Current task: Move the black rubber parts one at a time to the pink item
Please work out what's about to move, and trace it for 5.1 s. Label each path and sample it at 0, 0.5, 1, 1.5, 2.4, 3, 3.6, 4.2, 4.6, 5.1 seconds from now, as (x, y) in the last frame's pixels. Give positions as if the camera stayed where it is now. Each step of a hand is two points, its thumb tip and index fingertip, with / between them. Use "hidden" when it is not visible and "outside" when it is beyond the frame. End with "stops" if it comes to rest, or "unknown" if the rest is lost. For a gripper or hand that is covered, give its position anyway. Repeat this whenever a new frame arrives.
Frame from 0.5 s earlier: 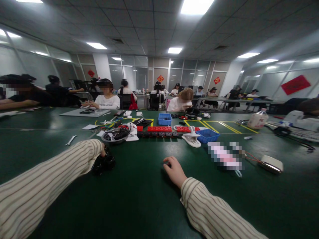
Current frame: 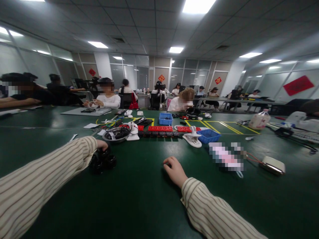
black rubber ring part: (106, 151) (114, 150) (158, 151) (167, 177) (162, 174) (164, 172) (164, 173) (164, 169) (159, 156) (157, 158)
left hand: (114, 143)/(112, 142) (120, 143)/(119, 141) (162, 154)/(156, 155) (168, 181)/(171, 173) (159, 180)/(162, 172) (161, 179)/(164, 172) (164, 181)/(164, 174) (165, 181)/(163, 172) (160, 163)/(159, 159) (158, 164)/(157, 159)
right hand: (166, 165)/(163, 165) (165, 165)/(163, 165) (169, 159)/(167, 156) (166, 162)/(164, 162) (159, 178)/(160, 168) (160, 175)/(163, 167) (160, 174)/(162, 168) (158, 170)/(162, 168) (156, 155)/(156, 150) (155, 155)/(156, 155)

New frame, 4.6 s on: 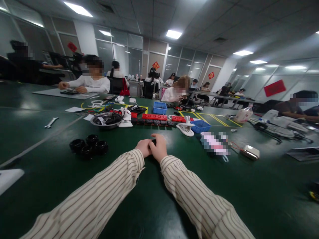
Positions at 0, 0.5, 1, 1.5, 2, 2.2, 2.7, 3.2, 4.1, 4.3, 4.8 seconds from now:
right hand: (151, 141)/(151, 137) (150, 142)/(151, 141) (149, 141)/(151, 141) (150, 143)/(152, 139) (151, 145)/(149, 145) (150, 142)/(151, 142) stops

